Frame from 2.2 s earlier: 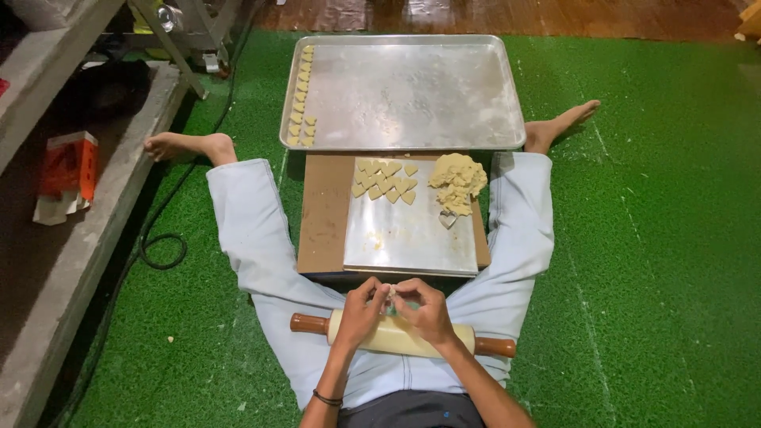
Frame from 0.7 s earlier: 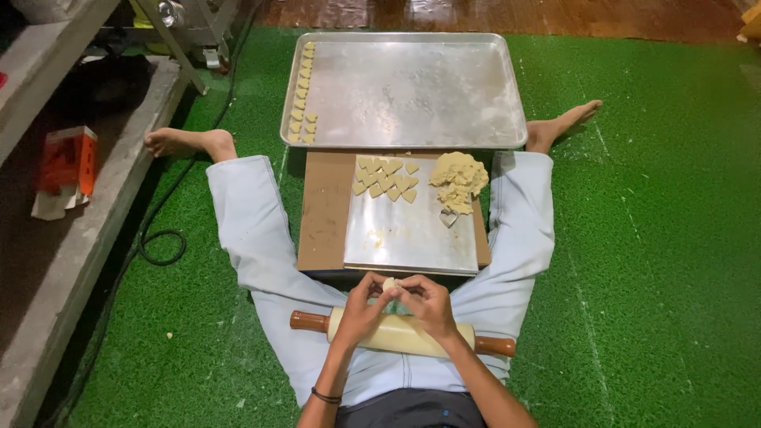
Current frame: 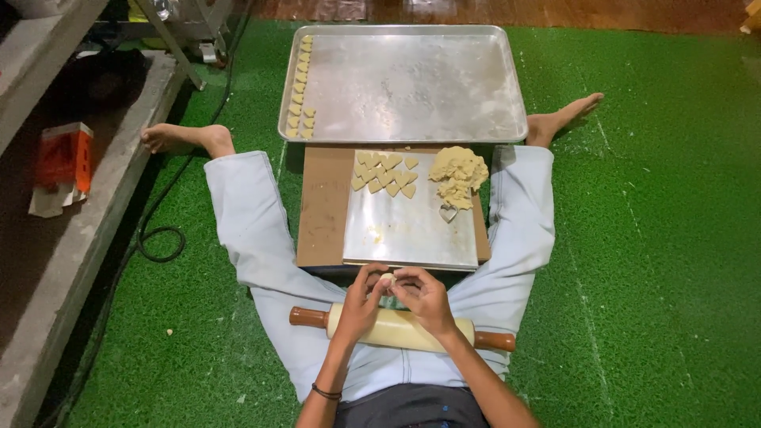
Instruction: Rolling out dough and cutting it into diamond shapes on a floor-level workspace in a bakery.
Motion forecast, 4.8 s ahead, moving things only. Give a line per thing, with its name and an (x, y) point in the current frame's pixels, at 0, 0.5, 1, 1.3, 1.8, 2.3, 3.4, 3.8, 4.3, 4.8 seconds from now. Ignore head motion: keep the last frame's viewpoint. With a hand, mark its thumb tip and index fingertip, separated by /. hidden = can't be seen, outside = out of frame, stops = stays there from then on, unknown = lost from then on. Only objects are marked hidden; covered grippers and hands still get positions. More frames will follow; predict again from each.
left hand: (388, 282)/(388, 268) (387, 279)/(393, 274) (388, 279)/(395, 275) (387, 279)/(394, 275) (387, 280)/(395, 277) stops

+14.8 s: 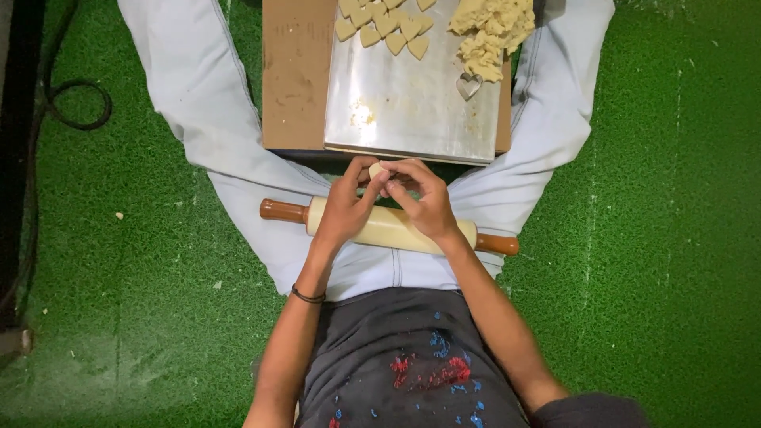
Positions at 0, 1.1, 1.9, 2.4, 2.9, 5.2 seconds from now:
left hand: (386, 176)/(386, 168) (388, 182)/(386, 165) (381, 177)/(382, 146) (391, 185)/(393, 154) (396, 191)/(390, 176) (283, 294)/(324, 229)
right hand: (386, 184)/(382, 165) (391, 186)/(389, 172) (383, 186)/(385, 176) (392, 182)/(391, 170) (388, 186)/(389, 174) (347, 202)/(347, 199)

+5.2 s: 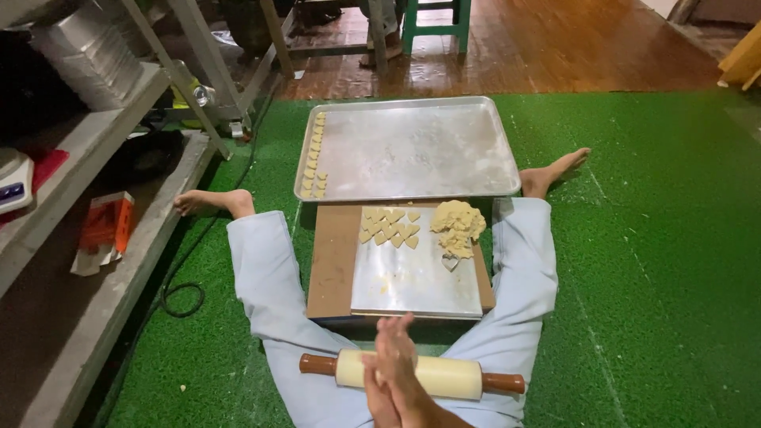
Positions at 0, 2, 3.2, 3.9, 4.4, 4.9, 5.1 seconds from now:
right hand: (368, 358)/(366, 349) (368, 385)/(357, 320) (372, 392)/(362, 333) (395, 353)/(389, 312) (410, 307)/(412, 293) (438, 342)/(441, 331) (443, 358)/(450, 348)

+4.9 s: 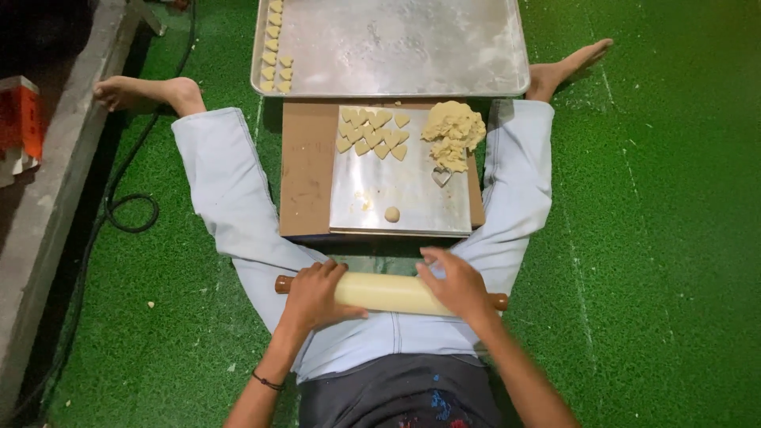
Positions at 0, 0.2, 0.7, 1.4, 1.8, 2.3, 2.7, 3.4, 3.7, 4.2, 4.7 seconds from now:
cream rolling pin with wooden handles: (391, 294) (391, 293) (391, 214) (392, 210) (393, 199) (391, 199) (391, 209) (389, 195) (392, 215) (393, 207) (391, 204)
left hand: (366, 312)/(347, 267) (368, 309)/(346, 267) (368, 231)/(346, 195) (371, 230)/(348, 192) (370, 220)/(348, 190) (370, 217)/(347, 189) (371, 226)/(346, 193) (365, 213)/(345, 185) (367, 234)/(347, 202) (368, 224)/(344, 194) (349, 209)/(339, 190)
right hand: (420, 268)/(423, 255) (425, 282)/(431, 271) (426, 192)/(430, 192) (432, 191)/(432, 190) (431, 178)/(435, 179) (429, 172)/(434, 175) (431, 186)/(435, 182) (431, 167)/(436, 172) (433, 197)/(433, 196) (438, 192)/(435, 184) (435, 189)/(433, 182)

